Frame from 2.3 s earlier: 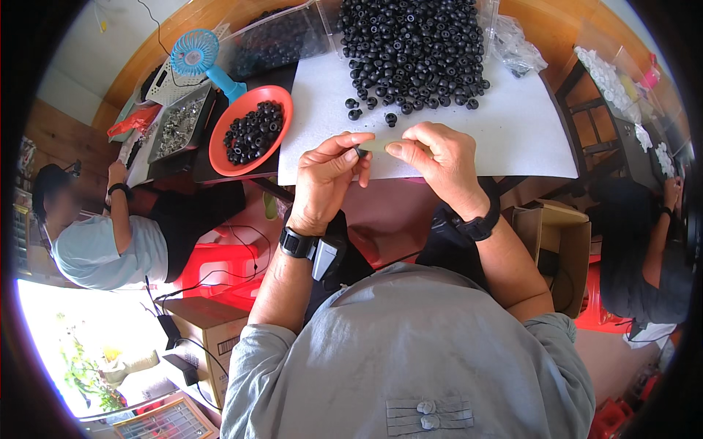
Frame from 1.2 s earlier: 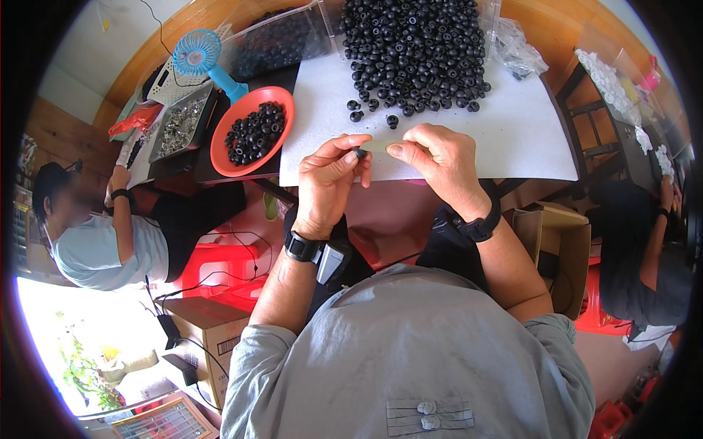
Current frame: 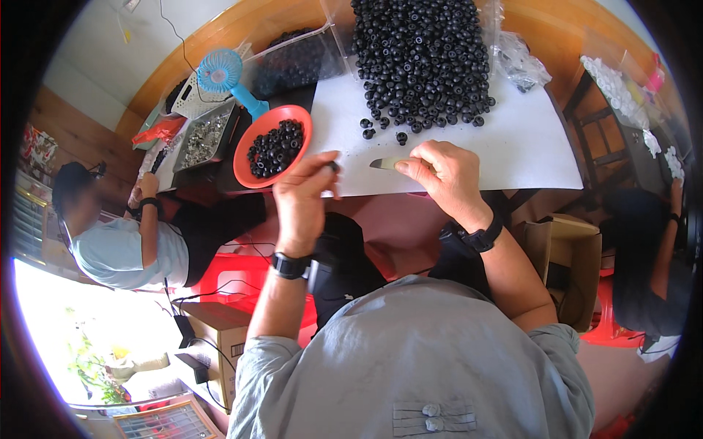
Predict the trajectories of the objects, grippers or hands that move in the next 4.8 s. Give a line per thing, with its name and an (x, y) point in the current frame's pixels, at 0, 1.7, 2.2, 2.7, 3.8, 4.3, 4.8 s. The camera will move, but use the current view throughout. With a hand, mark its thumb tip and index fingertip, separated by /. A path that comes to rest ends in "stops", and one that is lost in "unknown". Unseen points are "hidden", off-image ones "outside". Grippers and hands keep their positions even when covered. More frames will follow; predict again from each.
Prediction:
black plastic bead: (369, 134) (352, 153) stops
left hand: (329, 169)/(334, 154) (354, 158)/(354, 150) stops
right hand: (399, 164)/(418, 164) (400, 172)/(417, 171) (399, 175)/(418, 172) stops

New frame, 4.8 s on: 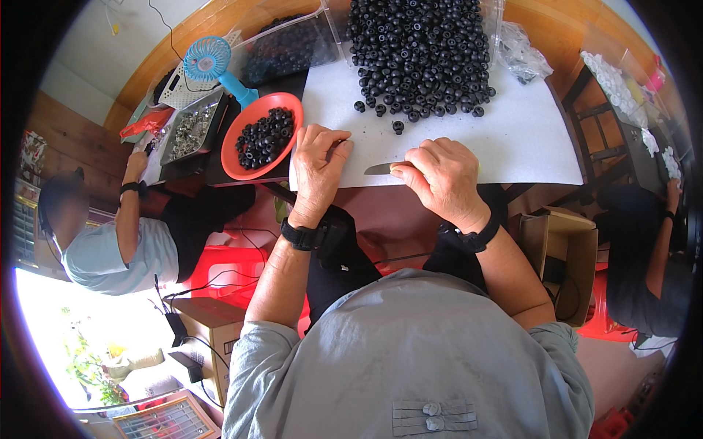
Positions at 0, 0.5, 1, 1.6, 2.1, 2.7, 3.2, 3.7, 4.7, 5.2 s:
small knife: (389, 168) (388, 169) (387, 170) (389, 170) (390, 166) (401, 131) (406, 130) (402, 137) (397, 154) (398, 146)
black plastic bead: (344, 140) (347, 141) (347, 142) (340, 138) (343, 140) (360, 139) (369, 138) (379, 141) stops
left hand: (348, 146)/(347, 137) (343, 146)/(339, 130) (343, 145)/(344, 138) (353, 143)/(335, 138) (340, 141)/(339, 135) (348, 131)/(363, 129) (361, 137)/(376, 126) (374, 143)/(387, 126) stops
right hand: (394, 170)/(415, 167) (395, 170)/(415, 167) (394, 171)/(415, 167) (397, 171)/(414, 167) (396, 165)/(418, 163) (408, 132)/(419, 145) (413, 130)/(425, 141) (411, 135)/(425, 144) (405, 149)/(426, 154) unknown

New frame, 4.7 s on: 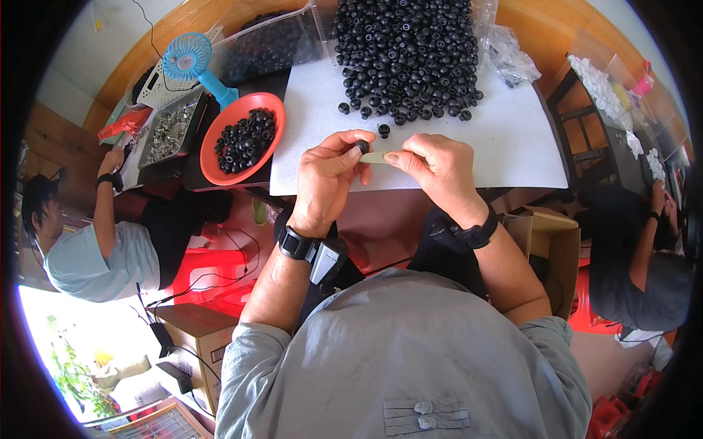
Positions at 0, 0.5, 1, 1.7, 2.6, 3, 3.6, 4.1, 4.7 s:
small knife: (382, 158) (384, 150) (386, 143) (384, 145) (387, 157) (378, 144) hidden hidden (380, 166)
left hand: (357, 145)/(368, 134) (357, 151)/(370, 134) (355, 151)/(367, 136) (354, 147)/(367, 135) (260, 142)/(259, 121) unknown

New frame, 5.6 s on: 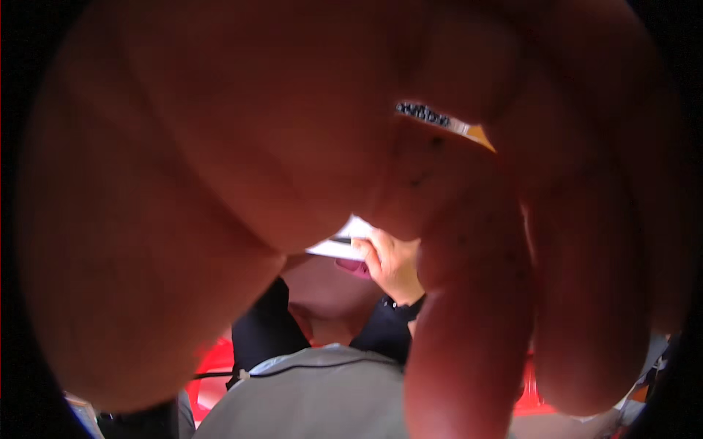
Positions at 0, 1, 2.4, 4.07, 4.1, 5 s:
small knife: (348, 240) (348, 255) (423, 213) (417, 233) (416, 234) hidden
right hand: (357, 243)/(371, 246) (357, 254)/(371, 258) (424, 216)/(432, 217) (423, 242)/(426, 235) (423, 242)/(427, 235) (406, 232)/(410, 229)

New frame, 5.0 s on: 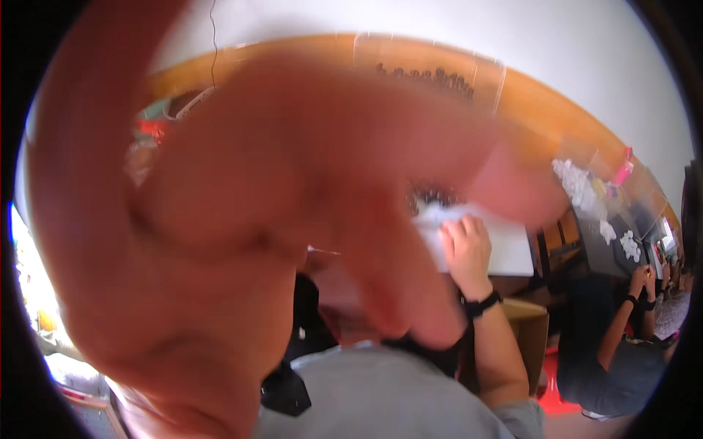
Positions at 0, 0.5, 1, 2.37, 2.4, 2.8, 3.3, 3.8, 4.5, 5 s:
small knife: hidden hidden (453, 235) (396, 244) (391, 249) (382, 257) (401, 223) (393, 230) stops
black plastic bead: hidden hidden hidden hidden hidden (363, 222) (369, 221) (375, 231) stops
right hand: (443, 232)/(446, 228) (450, 249)/(453, 246) (462, 240)/(464, 237) (401, 249)/(411, 248) (395, 251)/(406, 250) (388, 254)/(395, 253) (403, 227)/(414, 232) (397, 231)/(410, 237) (395, 233)/(411, 241) (397, 234)/(412, 242)

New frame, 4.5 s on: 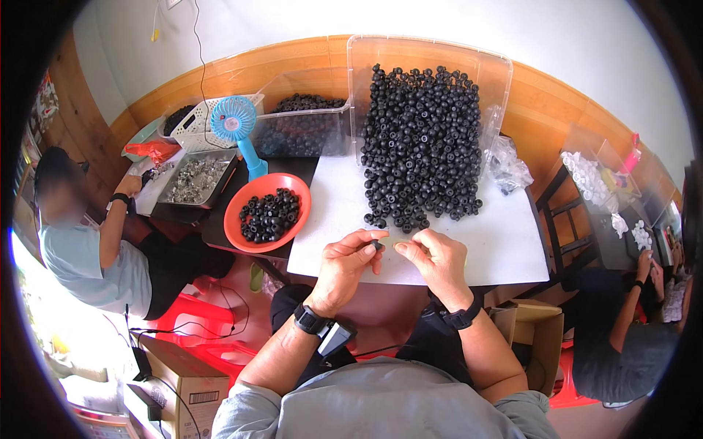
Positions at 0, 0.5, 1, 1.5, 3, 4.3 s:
black plastic bead: hidden hidden hidden hidden (343, 231) (368, 242)
left hand: (372, 248)/(384, 234) (373, 248)/(384, 236) (372, 249)/(383, 236) (291, 214)/(293, 199) (343, 234)/(340, 228) (365, 245)/(374, 233)

